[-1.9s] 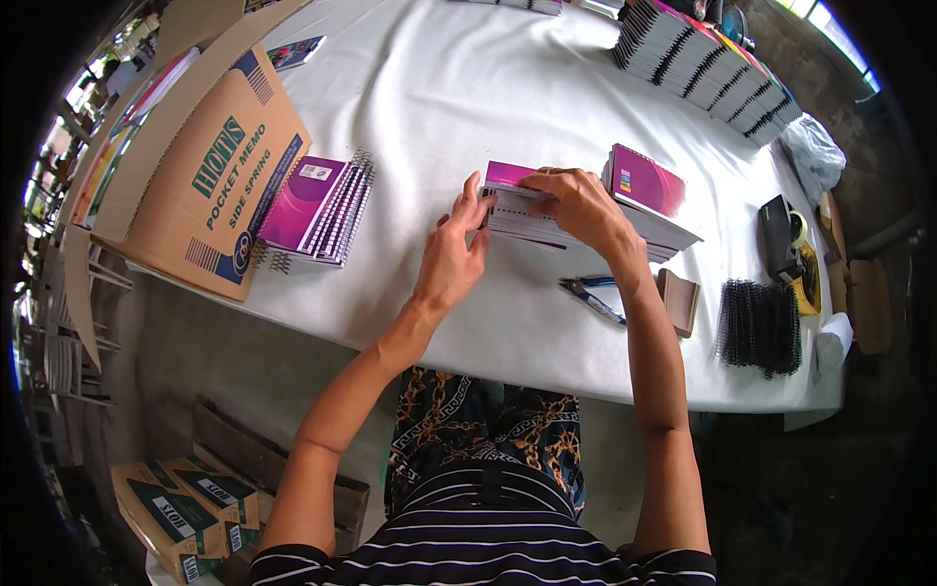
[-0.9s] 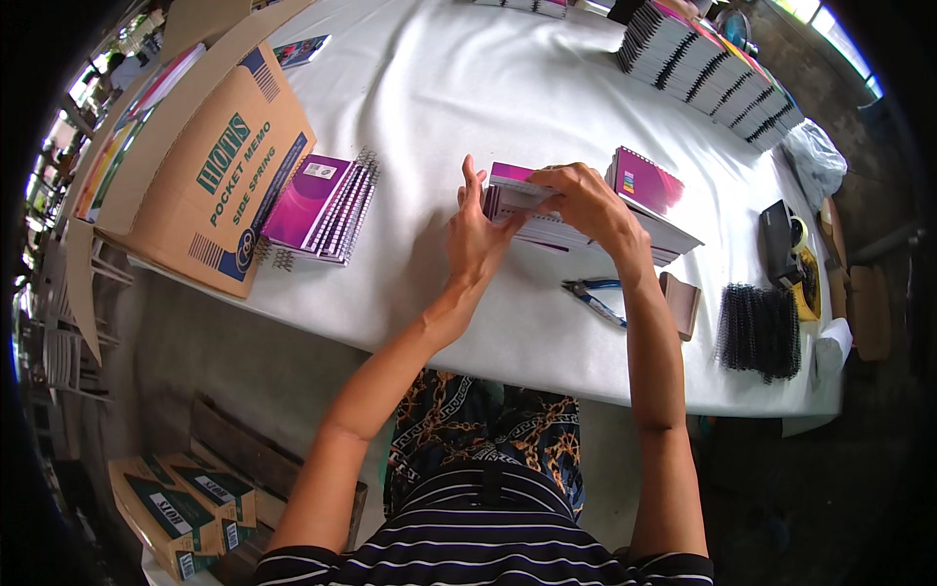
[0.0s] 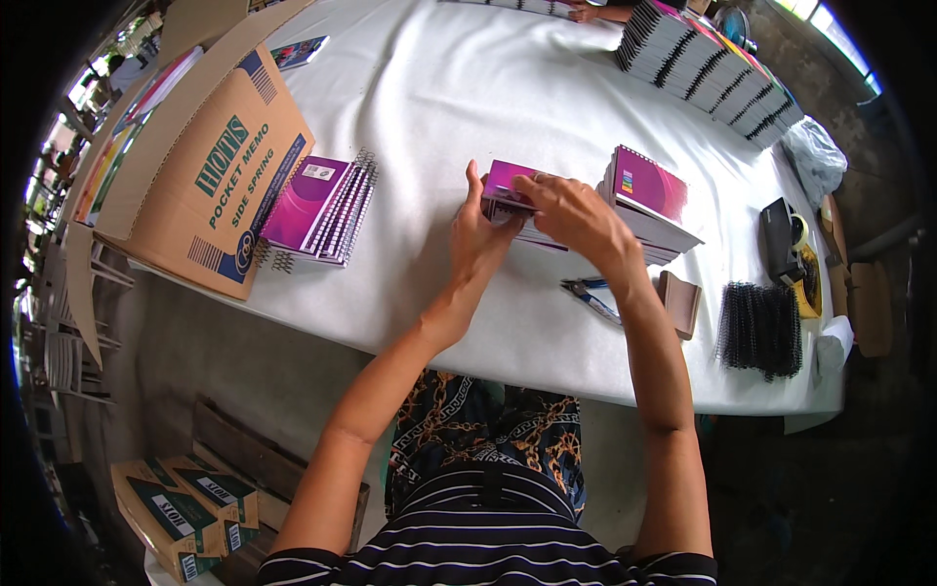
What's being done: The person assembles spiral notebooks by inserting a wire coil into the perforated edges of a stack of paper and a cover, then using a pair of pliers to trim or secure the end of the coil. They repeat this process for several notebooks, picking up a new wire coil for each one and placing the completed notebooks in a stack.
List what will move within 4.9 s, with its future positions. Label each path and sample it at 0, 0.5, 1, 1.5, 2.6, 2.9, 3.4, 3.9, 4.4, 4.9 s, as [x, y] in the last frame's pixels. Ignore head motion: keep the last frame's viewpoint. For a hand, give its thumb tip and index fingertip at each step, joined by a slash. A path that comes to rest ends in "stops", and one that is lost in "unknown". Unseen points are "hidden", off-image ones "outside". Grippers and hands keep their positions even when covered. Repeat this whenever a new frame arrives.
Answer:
purple notebook: [515, 188] [572, 204] [537, 332] [531, 332] [556, 333] [555, 333] [519, 327] [512, 340] [538, 334] [517, 364]
black wire coil: hidden hidden hidden hidden [612, 338] [608, 336] [609, 347] [586, 383] [604, 359] [574, 386]
brown curved pad: [678, 302] [678, 302] [678, 302] [678, 302] [678, 302] [678, 302] [678, 302] [676, 302] [472, 227] [372, 235]
left hand: [521, 213]/[471, 162] [562, 292]/[534, 202] [517, 340]/[520, 258] [553, 359]/[533, 245] [554, 335]/[588, 297] [553, 336]/[586, 295] [567, 347]/[597, 306] [542, 383]/[576, 342] [540, 344]/[576, 300] [528, 372]/[539, 344]
right hand: [538, 204]/[519, 178] [588, 205]/[605, 170] [549, 346]/[561, 318] [531, 343]/[546, 330] [601, 338]/[597, 322] [595, 337]/[591, 323] [588, 347]/[600, 329] [662, 334]/[669, 293] [615, 318]/[608, 306] [400, 279]/[397, 230]

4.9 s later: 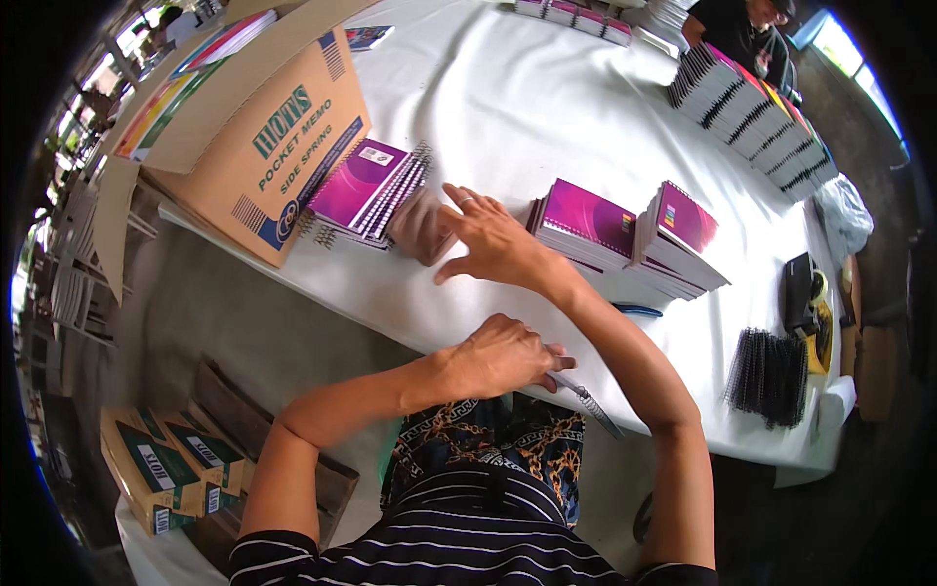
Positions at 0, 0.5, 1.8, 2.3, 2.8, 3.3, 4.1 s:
purple notebook: [539, 374] [540, 356] [538, 337] [542, 340] [556, 343] [561, 301] [469, 192]
black wire coil: [590, 403] [599, 390] [583, 369] [569, 352] [573, 343] [571, 304] [497, 197]
brown curved pad: [422, 227] [625, 310] [570, 322] [564, 322] [692, 337] stops
blue-handled pliers: [632, 311] [632, 311] [632, 311] [632, 311] [632, 311] [617, 352] [621, 320]
left hand: [549, 383]/[563, 358] [542, 367]/[568, 312] [539, 342]/[534, 245] [534, 334]/[524, 241] [533, 330]/[550, 299] [545, 333]/[547, 293] [463, 240]/[476, 194]
right hand: [439, 274]/[443, 227] [643, 336]/[614, 303] [601, 354]/[568, 321] [573, 339]/[551, 304] [677, 354]/[689, 325] [595, 354]/[608, 323] [619, 334]/[622, 314]

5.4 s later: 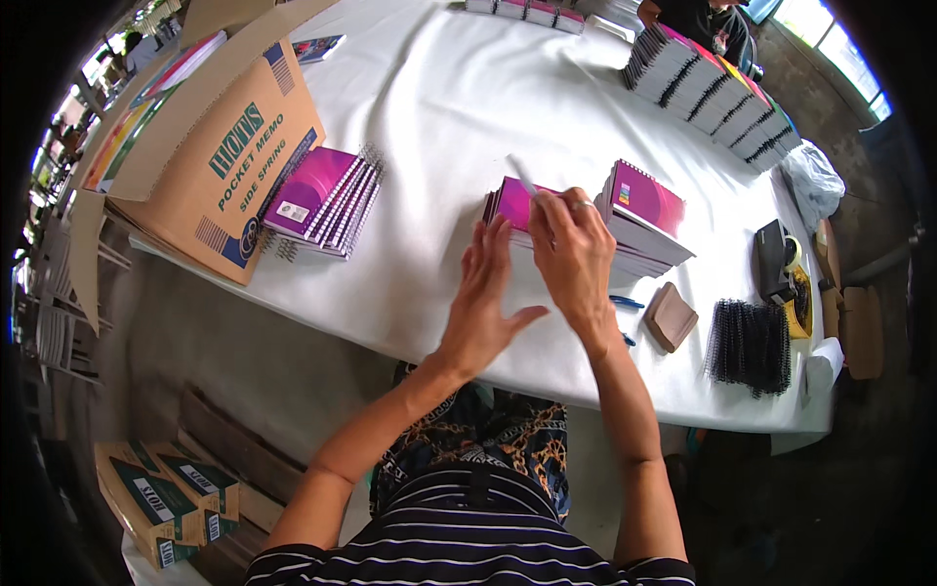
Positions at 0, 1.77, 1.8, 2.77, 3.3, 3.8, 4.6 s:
purple notebook: [530, 188] [524, 328] [525, 328] [511, 322] [511, 341] [532, 328] [520, 332]
black wire coil: hidden [707, 330] [705, 329] [587, 338] [568, 373] [574, 368] [580, 351]
brown curved pad: [669, 316] [669, 316] [669, 316] [669, 316] [669, 316] [582, 326] [566, 325]
left hand: [534, 305]/[499, 223] [554, 343]/[568, 295] [555, 343]/[570, 295] [552, 344]/[588, 301] [539, 372]/[571, 339] [522, 344]/[561, 283] [505, 339]/[533, 285]
right hand: [537, 211]/[535, 198] [723, 302]/[731, 305] [726, 303]/[734, 305] [577, 350]/[590, 330] [623, 349]/[634, 314] [607, 348]/[579, 324] [612, 350]/[565, 319]

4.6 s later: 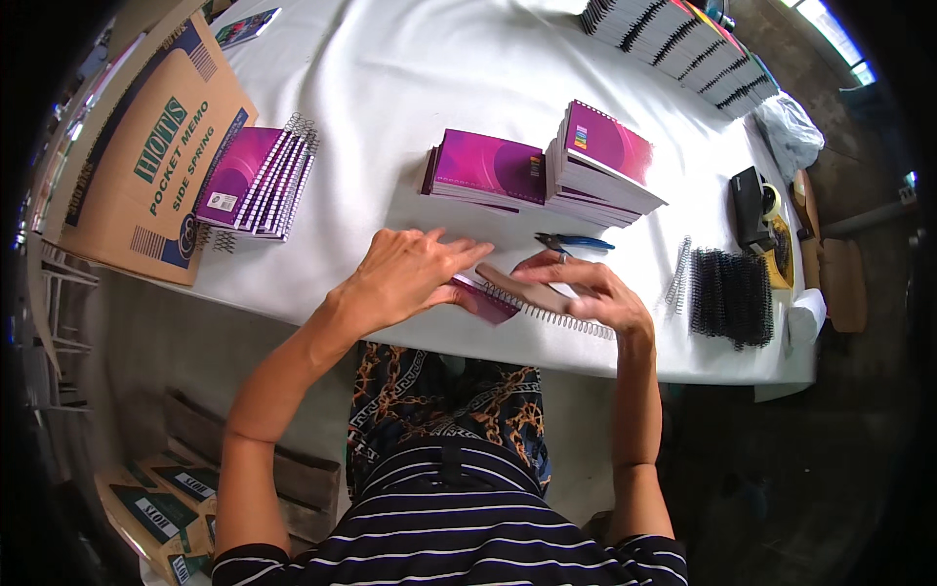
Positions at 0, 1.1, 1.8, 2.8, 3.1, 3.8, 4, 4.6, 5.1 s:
purple notebook: [477, 297] [472, 282] [468, 284] [442, 243] [422, 246] [251, 170] [220, 127] [240, 174] [231, 174]
purple notebook: [490, 164] [490, 164] [490, 164] [490, 164] [490, 164] [490, 164] [490, 164] [490, 164] [498, 227]
black wire coil: [545, 314] [511, 295] [483, 277] [467, 252] [446, 249] [243, 155] [222, 101] [266, 175] [258, 176]
brown curved pad: [524, 289] [481, 259] [594, 259] [669, 280] stops
blue-handled pliers: [571, 243] [571, 243] [571, 243] [483, 314] [471, 317] [578, 262] stops
left hand: [461, 306]/[487, 245] [452, 274]/[444, 196] [435, 280]/[455, 231] [449, 288]/[453, 231] [432, 281]/[439, 223] [172, 198]/[199, 106] [169, 130]/[204, 103] [225, 170]/[218, 142] [507, 356]/[478, 211]
right hand: [578, 315]/[524, 280] [526, 270]/[495, 252] [609, 281]/[597, 247] [481, 342]/[472, 299] [493, 320]/[476, 301] [292, 208]/[304, 115] [241, 148]/[218, 123] [505, 196]/[488, 162] [488, 258]/[486, 238]

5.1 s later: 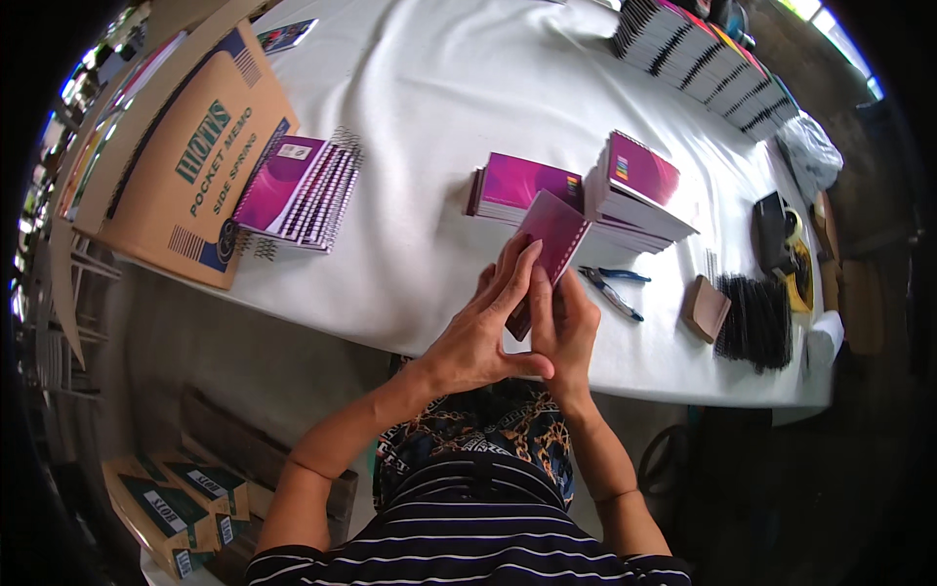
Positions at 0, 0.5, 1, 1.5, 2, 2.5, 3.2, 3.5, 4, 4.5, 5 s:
purple notebook: [546, 252] [554, 299] [504, 311] [529, 316] [527, 319] [520, 315] [511, 314] [506, 318] [493, 339] [531, 332] [528, 326]
black wire coil: hidden hidden hidden hidden [709, 267] [677, 271] [599, 323] [601, 331] [564, 368] [586, 353] [593, 343]
brown curved pad: [706, 308] [706, 308] [706, 308] [706, 308] [706, 308] [706, 308] [706, 308] [706, 308] [671, 292] [548, 335] [536, 324]
left hand: [551, 374]/[529, 236] [520, 338]/[559, 262] [492, 313]/[446, 215] [533, 329]/[556, 265] [522, 324]/[555, 275] [532, 322]/[552, 270] [539, 324]/[569, 276] [544, 337]/[573, 298] [540, 367]/[579, 338] [528, 337]/[552, 274] [516, 327]/[538, 263]
right hand: [533, 280]/[532, 261] [569, 310]/[565, 285] [513, 326]/[535, 301] [544, 329]/[561, 300] [710, 261]/[715, 265] [667, 274]/[668, 257] [576, 328]/[583, 315] [579, 336]/[574, 322] [683, 316]/[675, 271] [596, 347]/[565, 312] [575, 329]/[549, 290]

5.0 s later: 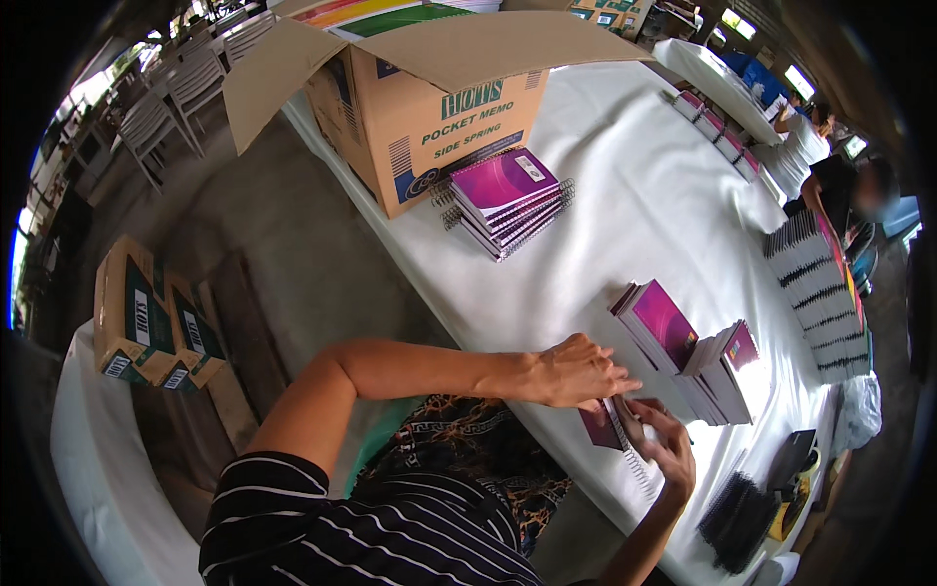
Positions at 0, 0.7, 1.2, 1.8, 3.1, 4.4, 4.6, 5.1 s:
purple notebook: [602, 419] [598, 409] [603, 411] [595, 405] [610, 343] [499, 171] stops
black wire coil: [634, 461] [621, 439] [612, 422] [602, 419] [611, 353] [517, 191] stops
brown curved pad: [628, 419] [633, 403] [643, 402] [711, 471] [728, 481] stops
blue-handled pliers: [671, 428] [671, 428] [671, 428] [671, 428] [592, 413] [646, 413] stops
left hand: [588, 415]/[635, 379] [595, 409]/[640, 327] [589, 401]/[630, 325] [575, 409]/[613, 382] [572, 354]/[627, 329] [588, 399]/[627, 362] [586, 401]/[621, 370] [588, 372]/[622, 331]
right hand: [639, 441]/[630, 403] [647, 425]/[628, 387] [644, 412]/[626, 378] [704, 482]/[710, 455] [607, 415]/[589, 406] [655, 333]/[655, 320] [656, 336]/[654, 331] [652, 331]/[656, 316]

